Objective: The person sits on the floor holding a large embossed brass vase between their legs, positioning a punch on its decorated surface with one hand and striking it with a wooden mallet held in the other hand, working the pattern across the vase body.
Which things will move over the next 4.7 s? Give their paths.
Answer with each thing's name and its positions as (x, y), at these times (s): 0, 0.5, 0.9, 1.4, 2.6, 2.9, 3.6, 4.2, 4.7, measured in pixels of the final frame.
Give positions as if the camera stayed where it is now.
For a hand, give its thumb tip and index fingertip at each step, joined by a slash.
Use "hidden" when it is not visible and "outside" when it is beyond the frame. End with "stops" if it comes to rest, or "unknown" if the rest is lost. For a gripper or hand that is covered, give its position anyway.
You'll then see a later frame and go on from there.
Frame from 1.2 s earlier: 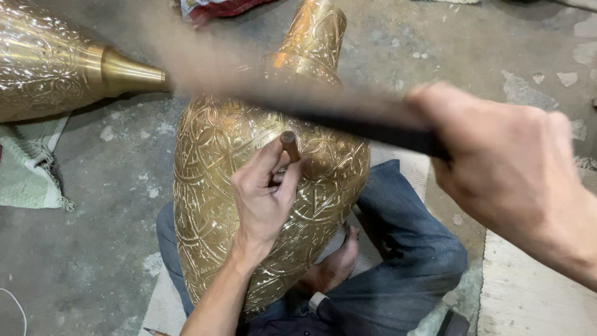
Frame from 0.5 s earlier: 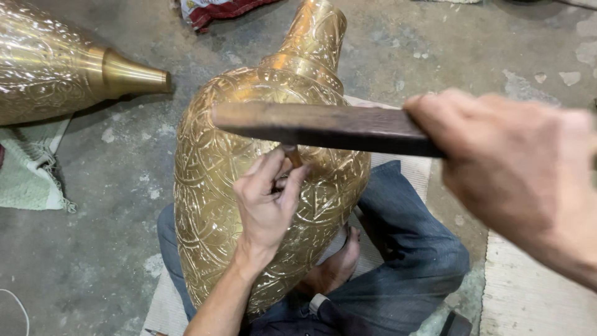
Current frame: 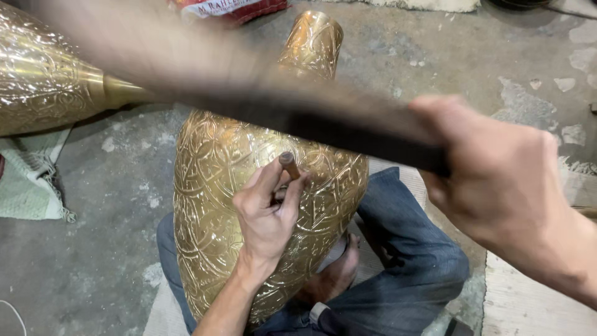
wooden mallet stick: (303, 107) (332, 150) (363, 149) (355, 145) (402, 137) (396, 137) (362, 122) (364, 105) (339, 90)
small metal punch: (290, 166) (295, 177) (294, 170) (294, 171) (270, 141) (275, 147) (284, 152) (281, 144) (282, 141)
left hand: (299, 174)/(300, 167) (303, 178)/(304, 168) (302, 179)/(304, 172) (307, 176)/(301, 163) (284, 150)/(277, 139) (289, 152)/(284, 143) (292, 154)/(292, 151) (296, 153)/(291, 141) (296, 154)/(290, 139)
right hand: (430, 134)/(419, 112) (428, 133)/(423, 122) (443, 152)/(434, 128) (441, 154)/(432, 123) (472, 163)/(454, 128) (465, 159)/(447, 131) (443, 113)/(429, 91) (431, 98)/(421, 92) (423, 104)/(420, 75)

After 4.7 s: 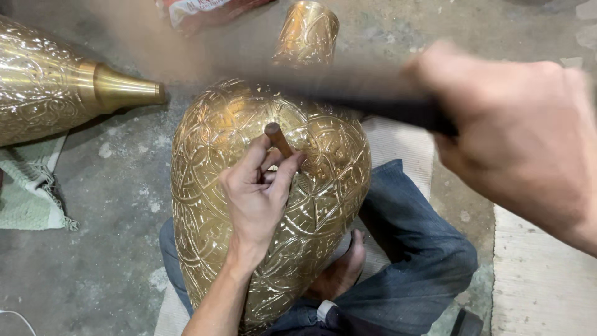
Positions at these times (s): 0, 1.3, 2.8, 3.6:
wooden mallet stick: (336, 86) (352, 116) (466, 94) (370, 126)
small metal punch: (279, 141) (298, 148) (301, 154) (318, 154)
left hand: (295, 154)/(287, 138) (303, 161)/(304, 146) (313, 175)/(304, 150) (322, 176)/(318, 153)
right hand: (426, 97)/(421, 67) (417, 110)/(417, 109) (437, 149)/(450, 115) (444, 140)/(435, 125)

